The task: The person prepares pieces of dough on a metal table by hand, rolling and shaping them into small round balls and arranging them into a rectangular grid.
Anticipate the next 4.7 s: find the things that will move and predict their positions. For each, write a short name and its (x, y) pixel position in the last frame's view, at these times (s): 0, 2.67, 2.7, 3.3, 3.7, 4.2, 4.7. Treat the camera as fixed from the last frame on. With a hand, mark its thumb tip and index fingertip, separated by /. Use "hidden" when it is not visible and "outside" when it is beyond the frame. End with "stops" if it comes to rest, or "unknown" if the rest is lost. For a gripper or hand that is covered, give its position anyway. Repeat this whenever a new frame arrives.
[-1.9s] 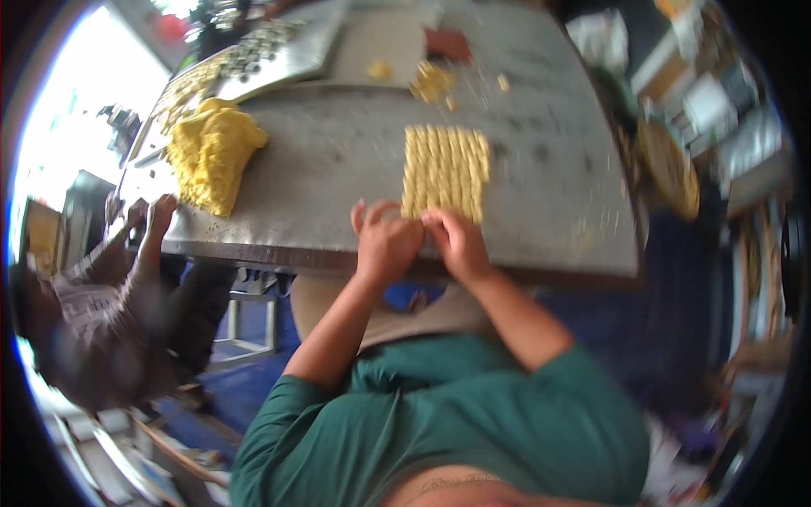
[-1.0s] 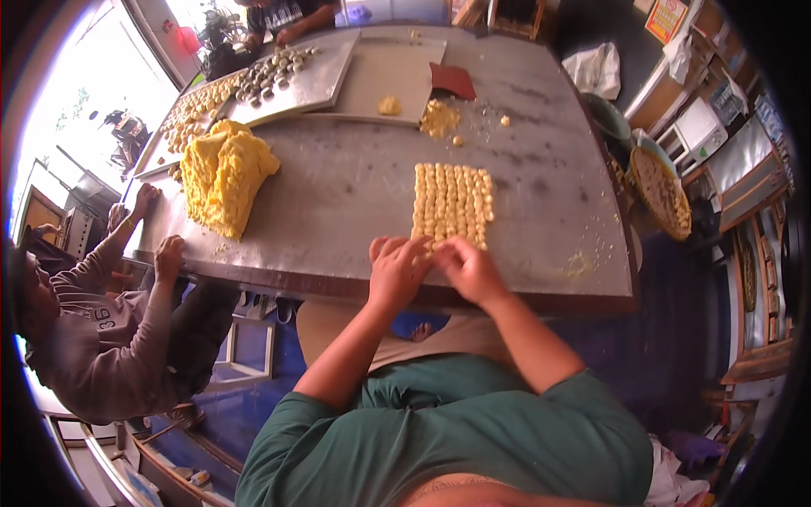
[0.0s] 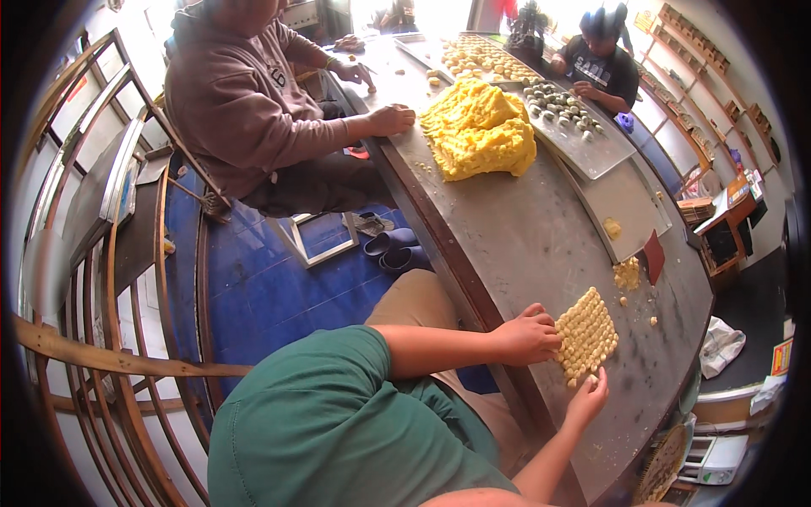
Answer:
left hand: (551, 358)/(552, 350) (546, 342)/(553, 336) (550, 340)/(556, 334) (498, 253)/(504, 248) (494, 244)/(500, 234) (496, 258)/(497, 255) (495, 258)/(499, 252)
right hand: (595, 375)/(604, 369) (709, 413)/(742, 400) (705, 416)/(738, 403) (499, 290)/(512, 275) (516, 238)/(548, 229) (514, 254)/(544, 245) (494, 289)/(526, 273)

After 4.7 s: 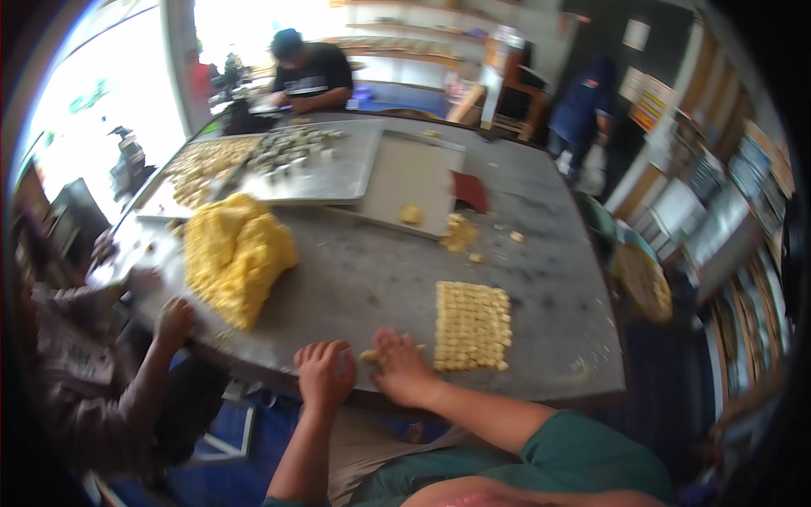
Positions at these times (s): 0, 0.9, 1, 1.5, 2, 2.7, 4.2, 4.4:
small roll of pale yellow dough: (373, 356) (371, 358) (371, 358) (367, 355) (364, 368) (378, 377) hidden hidden
left hand: (346, 354)/(344, 348) (369, 330)/(373, 303) (362, 363)/(364, 334) (354, 356)/(345, 330) (424, 378)/(425, 353) (435, 377)/(434, 366) (439, 377)/(436, 371) (442, 377)/(438, 370)
right hand: (374, 367)/(384, 328) (366, 327)/(379, 291) (365, 360)/(375, 323) (374, 382)/(376, 344) (421, 381)/(425, 367) (439, 374)/(439, 362) (500, 372)/(506, 355) (499, 369)/(502, 359)

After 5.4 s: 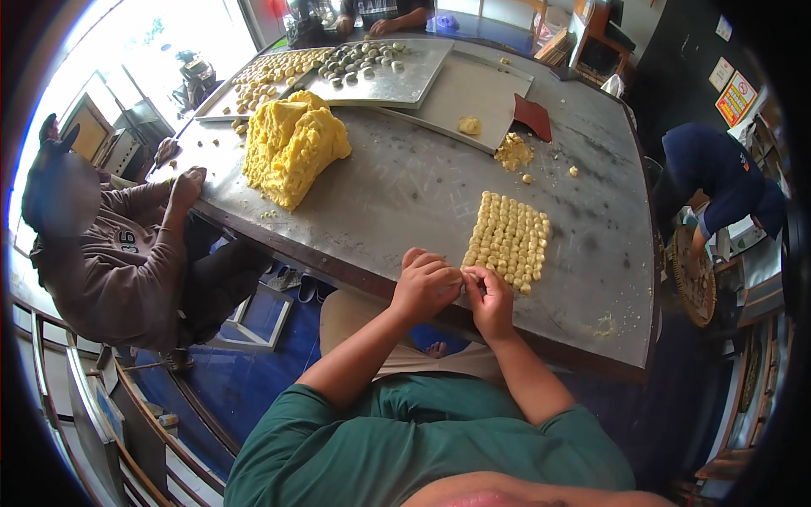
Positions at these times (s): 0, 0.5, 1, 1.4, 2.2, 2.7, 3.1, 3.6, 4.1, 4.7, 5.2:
small roll of pale yellow dough: (463, 276) (455, 280) hidden hidden (434, 282) (436, 280) (438, 279) (457, 277) (447, 279) (434, 281) (452, 279)
right hand: (465, 277)/(468, 269) (532, 286)/(535, 266) (479, 289)/(491, 267) (466, 277)/(467, 269) (532, 303)/(534, 289) (526, 296)/(526, 287) (453, 282)/(460, 276) (456, 279)/(458, 267) (459, 278)/(460, 269) (555, 210)/(555, 204) (477, 279)/(479, 265)

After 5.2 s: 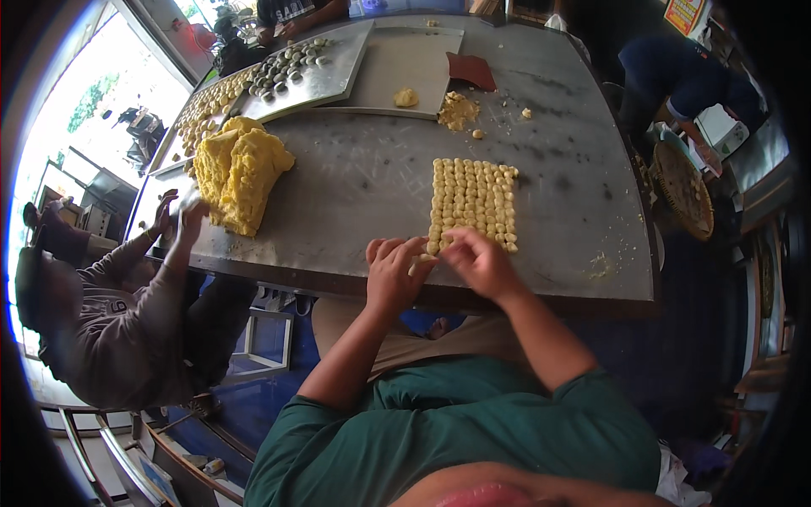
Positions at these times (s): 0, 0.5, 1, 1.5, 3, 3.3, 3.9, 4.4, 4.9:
small roll of pale yellow dough: (423, 259) (409, 266) (394, 273) hidden hidden hidden (418, 256) (428, 248) hidden
left hand: (432, 259)/(425, 242) (423, 263)/(420, 252) (408, 263)/(406, 264) (436, 256)/(431, 249) (428, 263)/(427, 252) (406, 262)/(407, 258) (426, 256)/(422, 250) (428, 263)/(427, 237) (432, 263)/(427, 250)
right hand: (447, 252)/(447, 237) (427, 260)/(427, 247) (423, 251)/(425, 244) (522, 181)/(521, 168) (431, 258)/(432, 245) (421, 258)/(422, 251) (514, 184)/(518, 174) (424, 263)/(433, 254) (429, 255)/(431, 242)

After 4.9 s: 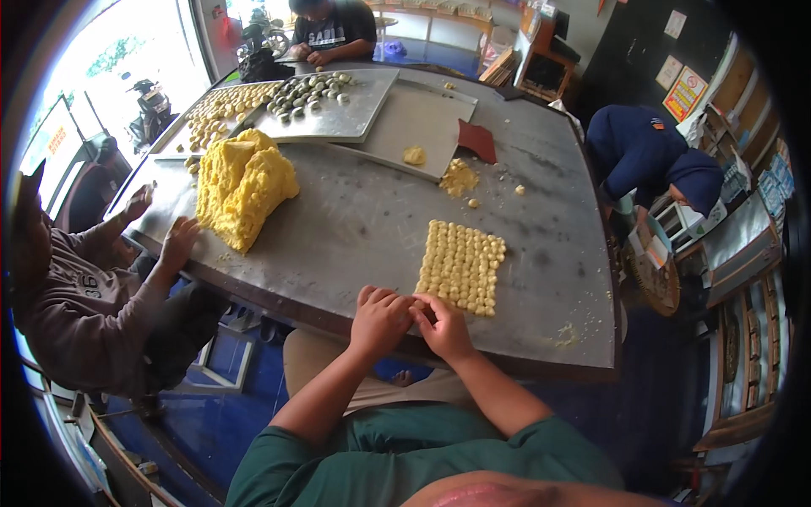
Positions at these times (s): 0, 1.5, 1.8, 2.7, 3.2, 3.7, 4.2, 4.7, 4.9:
small roll of pale yellow dough: hidden (417, 308) (422, 301) (416, 306) (404, 306) (411, 304) (422, 301) (426, 195) hidden
left hand: (414, 317)/(411, 304) (418, 314)/(417, 297) (415, 313)/(416, 294) (418, 315)/(416, 306) (412, 312)/(406, 303) (410, 309)/(413, 289) (416, 315)/(416, 294) (420, 319)/(409, 323) (429, 320)/(418, 324)
right hand: (413, 309)/(417, 297) (491, 280)/(496, 267) (417, 308)/(421, 304) (423, 307)/(424, 299) (489, 272)/(487, 262) (501, 276)/(501, 270) (419, 308)/(421, 295) (423, 196)/(423, 186) (426, 145)/(429, 135)

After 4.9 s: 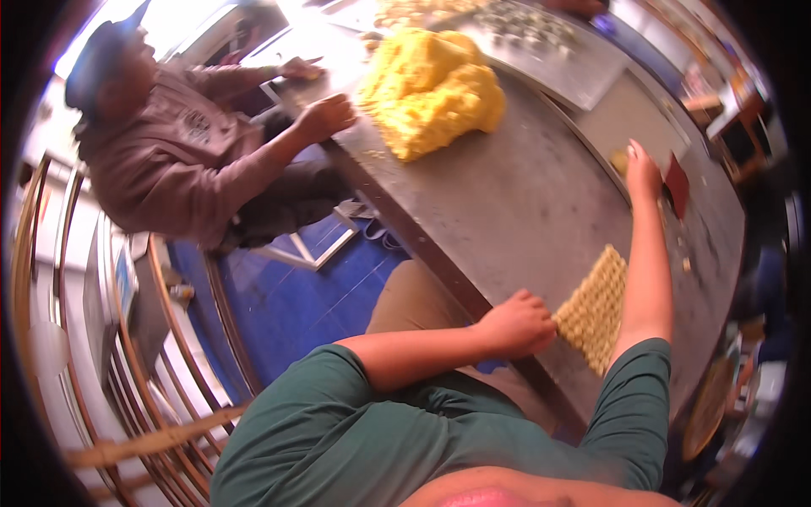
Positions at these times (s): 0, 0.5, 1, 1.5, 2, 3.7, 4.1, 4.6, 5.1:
flattened lump of yellow dough: (620, 161) (646, 174) (621, 374) (627, 374) (620, 358) (625, 376) (625, 366) (627, 376) (628, 383)
left hand: (548, 337)/(537, 333) (546, 334)/(537, 331) (538, 297)/(536, 287) outside/(129, 465) (244, 438)/(133, 352) (314, 374)/(246, 295) (313, 409)/(255, 316) (490, 258)/(491, 249) (492, 265)/(493, 255)
right hand: (629, 151)/(635, 143) (644, 175)/(653, 164) (610, 385)/(626, 371) (630, 372)/(640, 362) (612, 356)/(632, 351) (619, 371)/(634, 364) (623, 361)/(636, 355) (623, 361)/(638, 352) (623, 385)/(641, 371)

